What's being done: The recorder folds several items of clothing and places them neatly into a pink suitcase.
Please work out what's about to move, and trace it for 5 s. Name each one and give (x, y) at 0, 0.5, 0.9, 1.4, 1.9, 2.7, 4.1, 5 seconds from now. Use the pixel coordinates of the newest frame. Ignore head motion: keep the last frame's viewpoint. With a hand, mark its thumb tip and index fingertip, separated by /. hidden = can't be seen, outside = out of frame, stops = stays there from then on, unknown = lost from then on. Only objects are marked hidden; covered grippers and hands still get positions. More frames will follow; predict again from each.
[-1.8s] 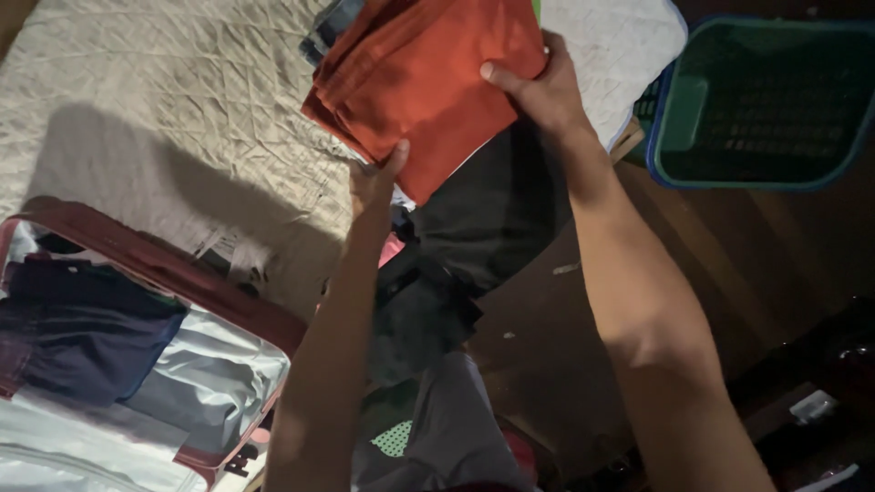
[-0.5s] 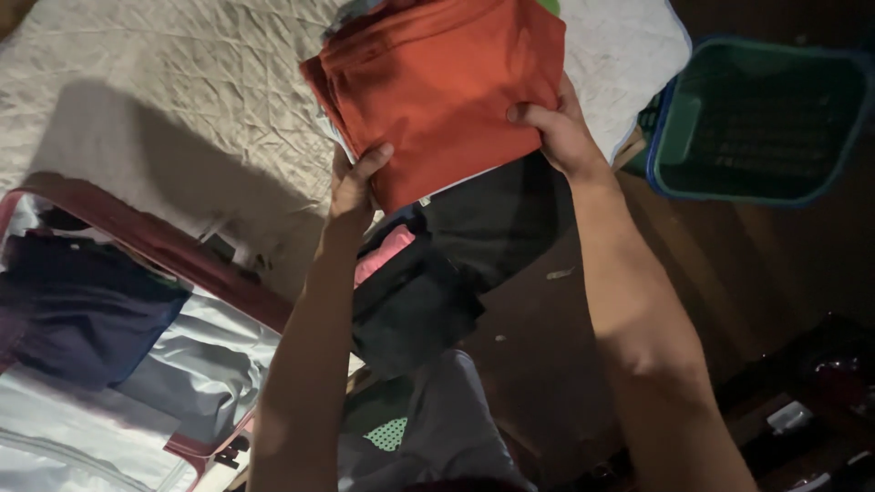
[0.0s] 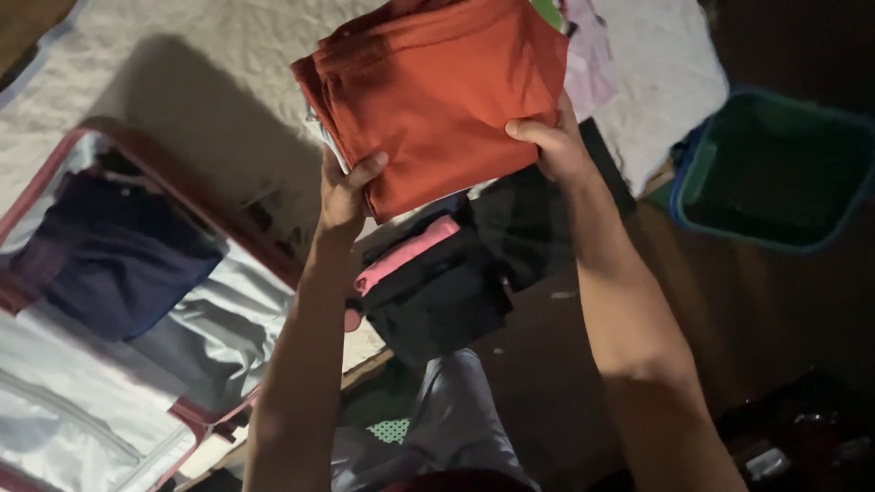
folded clothes stack with orange shorts on top: (435, 104) (286, 183) (214, 290) (234, 407) (251, 401) (215, 423) stops
left hand: (380, 162)/(356, 113) (251, 259)/(219, 215) (198, 363)/(168, 326) (221, 472)/(201, 443) (237, 446)/(207, 429) (215, 446)/(152, 426) (337, 344)/(306, 307) (433, 226)/(387, 197)
right hand: (514, 129)/(526, 69) (380, 182)/(378, 122) (306, 277)/(291, 217) (301, 390)/(289, 339) (303, 395)/(297, 356) (268, 397)/(195, 387) (386, 329)/(359, 294) (490, 191)/(523, 150)

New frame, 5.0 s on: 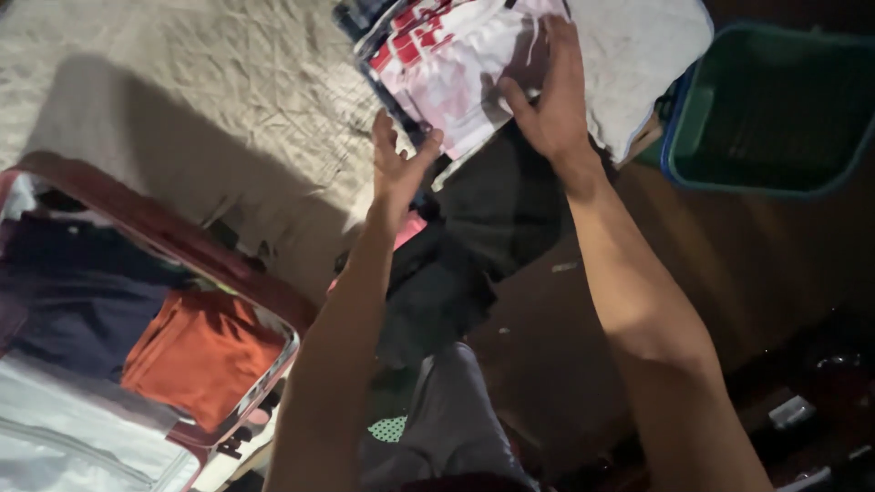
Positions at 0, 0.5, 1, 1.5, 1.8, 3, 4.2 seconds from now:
folded clothes stack with pink, white and red shorts on top: (458, 66) (452, 82) (449, 84) (444, 87) (431, 91) (314, 340) (285, 403)
left hand: (439, 137)/(382, 110) (429, 127)/(375, 115) (421, 117)/(391, 104) (403, 107)/(381, 87) (381, 117)/(369, 95) (283, 374)/(261, 347) (273, 420)/(237, 418)
right hand: (508, 83)/(551, 21) (496, 62)/outside (489, 70)/(527, 13) (491, 79)/(510, 24) (480, 92)/(493, 29) (378, 319)/(367, 254) (329, 381)/(326, 330)

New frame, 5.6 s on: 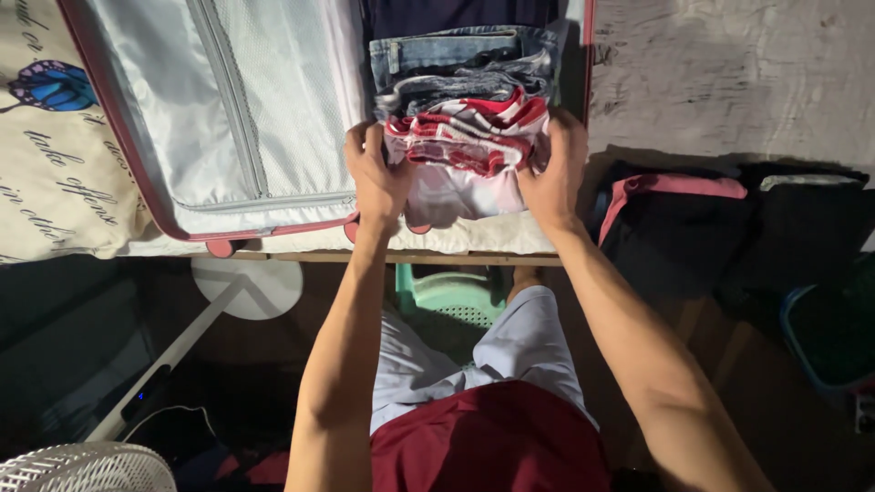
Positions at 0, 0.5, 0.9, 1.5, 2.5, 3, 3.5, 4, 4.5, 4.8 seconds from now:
folded clothes stack with pink, white and red shorts on top: (462, 130) (458, 134) (460, 140) (462, 137) (466, 141) (458, 148) (464, 140) (461, 121) (483, 53) outside
left hand: (411, 152)/(388, 123) (408, 164)/(382, 132) (414, 160)/(387, 153) (427, 166)/(390, 163) (427, 183)/(394, 190) (419, 194)/(390, 195) (412, 182)/(415, 198) (396, 148)/(381, 131) (396, 94)/outside (411, 6)/outside
right hand: (515, 152)/(544, 115) (503, 176)/(520, 153) (512, 153)/(523, 126) (509, 156)/(565, 136) (508, 169)/(573, 154) (513, 180)/(513, 177) (527, 173)/(524, 168) (530, 133)/(525, 123) (562, 65)/outside outside

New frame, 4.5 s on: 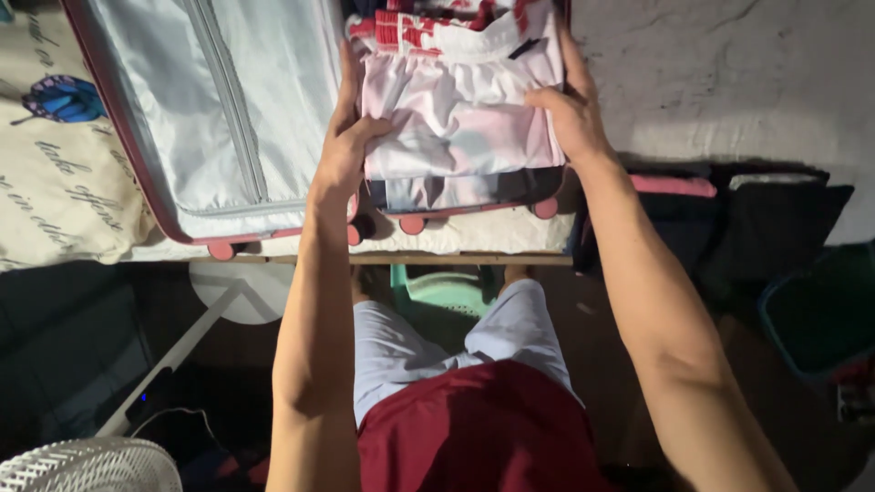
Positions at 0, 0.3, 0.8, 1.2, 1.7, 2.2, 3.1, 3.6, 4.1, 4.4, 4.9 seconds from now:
folded clothes stack with pink, white and red shorts on top: (459, 89) (465, 33) (454, 30) (462, 41) (462, 31) (464, 30) outside stops
light grey zippered suitcase divider flap: (230, 96) (230, 96) (230, 96) (230, 96) (230, 96) (230, 96) (230, 96) (230, 96) (248, 135) (253, 147) (244, 159)
left hand: (377, 128)/(347, 43) (390, 48)/outside (408, 42)/outside (466, 18)/outside (474, 31)/outside (474, 28)/outside (377, 58)/outside (316, 155)/(290, 118) (294, 192)/(285, 168) (300, 205)/(295, 187) (304, 198)/(300, 188)
right hand: (533, 99)/(548, 15) (541, 21)/outside (526, 9)/outside (471, 9)/outside (468, 25)/outside (467, 19)/outside (398, 52)/(386, 23) (342, 138)/(320, 126) (325, 167)/(309, 171) (336, 182)/(325, 182) (316, 180)/(309, 179)

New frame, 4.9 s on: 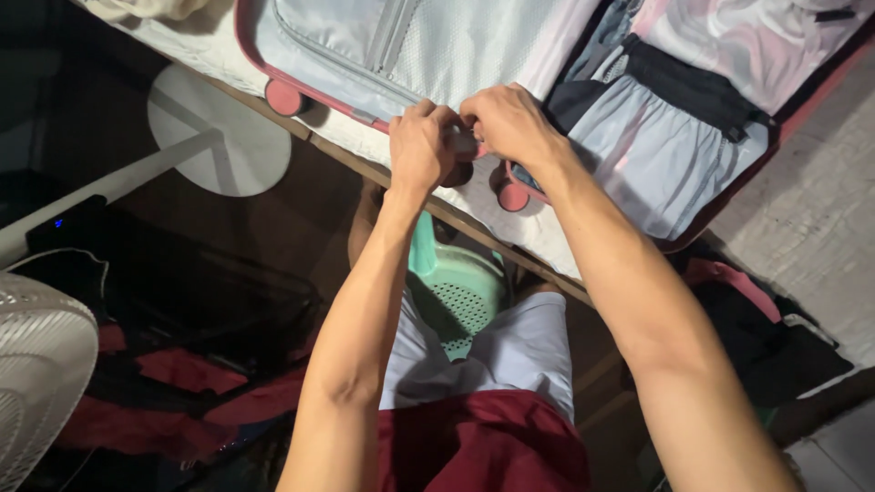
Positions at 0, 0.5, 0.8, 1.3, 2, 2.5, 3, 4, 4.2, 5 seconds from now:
light grey zippered suitcase divider flap: (417, 48) (413, 37) (440, 38) (440, 3) outside outside outside outside outside (481, 27)
left hand: (451, 137)/(457, 124) (420, 135)/(417, 97) (371, 127)/(361, 86) (314, 105)/(277, 64) (273, 67)/(226, 30) (287, 22)/outside outside outside outside outside
right hand: (479, 129)/(474, 123) (433, 120)/(424, 114) (385, 108)/(380, 100) (293, 75)/(288, 71) (245, 34)/(242, 26) outside outside outside outside outside

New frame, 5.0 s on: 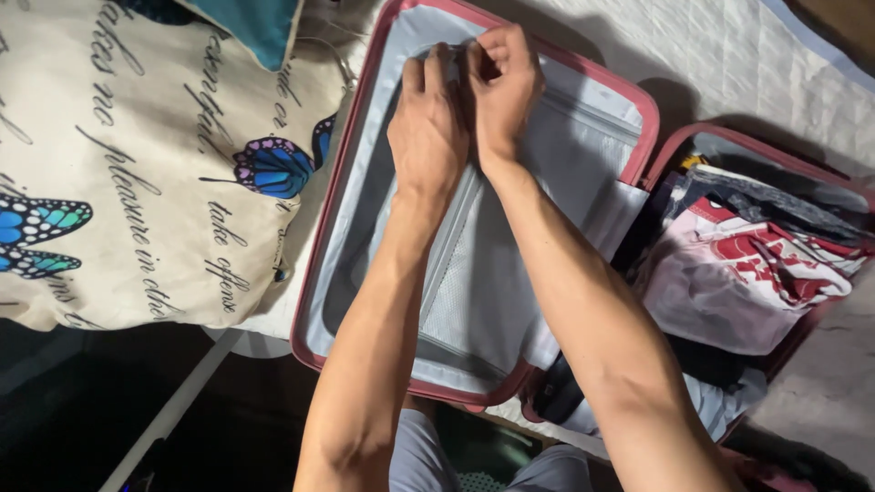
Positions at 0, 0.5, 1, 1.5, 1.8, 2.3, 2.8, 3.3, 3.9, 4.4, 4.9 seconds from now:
light grey zippered suitcase divider flap: (485, 225) (503, 255) (473, 248) (476, 250) (475, 235) (476, 237) (522, 203) (489, 199) (494, 203) (518, 222) (514, 230)
left hand: (460, 83)/(440, 45) (537, 128)/(520, 99) (563, 158)/(561, 127) (564, 168)/(565, 142) (551, 184)/(545, 139) (499, 241)/(475, 163) (456, 244)/(448, 217) (495, 226)/(505, 182) (502, 257)/(488, 248) (568, 294)/(563, 253) (550, 296)/(563, 267)
right hand: (473, 46)/(484, 44) (552, 98)/(563, 96) (573, 129)/(582, 118) (565, 132)/(573, 126) (526, 194)/(548, 153) (511, 236)/(525, 193) (601, 211)/(603, 185) (562, 211)/(546, 179) (530, 190)/(557, 153) (573, 202)/(584, 171) (586, 206)/(593, 186)

